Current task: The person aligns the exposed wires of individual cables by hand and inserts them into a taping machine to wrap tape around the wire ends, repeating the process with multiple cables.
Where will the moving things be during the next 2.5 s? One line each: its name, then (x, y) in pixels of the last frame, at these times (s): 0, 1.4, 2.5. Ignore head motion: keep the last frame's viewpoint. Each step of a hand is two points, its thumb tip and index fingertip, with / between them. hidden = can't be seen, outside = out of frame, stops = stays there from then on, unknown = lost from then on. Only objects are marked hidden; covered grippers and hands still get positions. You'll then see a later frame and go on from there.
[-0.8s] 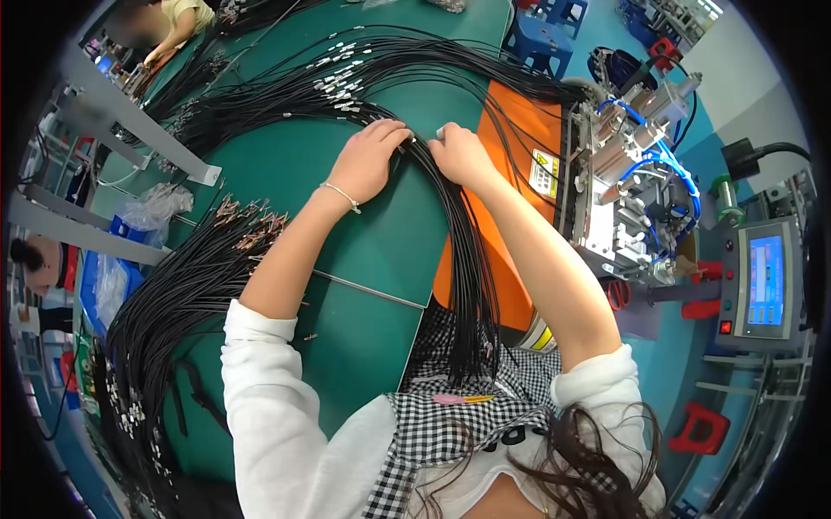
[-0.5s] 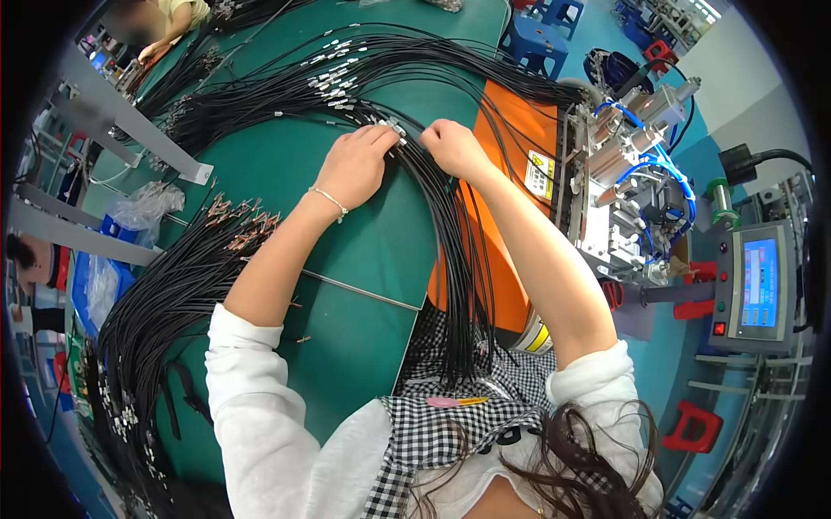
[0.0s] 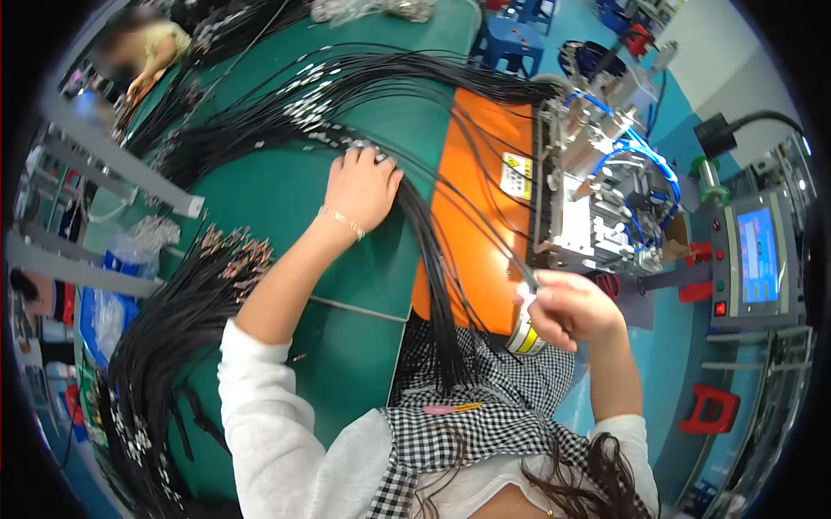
pair of thin black cables: (448, 192) (514, 225) (495, 231)
left hand: (402, 175)/(393, 163) (539, 306)/(559, 280) (531, 344)/(548, 330)
right hand: (556, 301)/(530, 302) (554, 368)/(559, 352) (548, 344)/(554, 343)

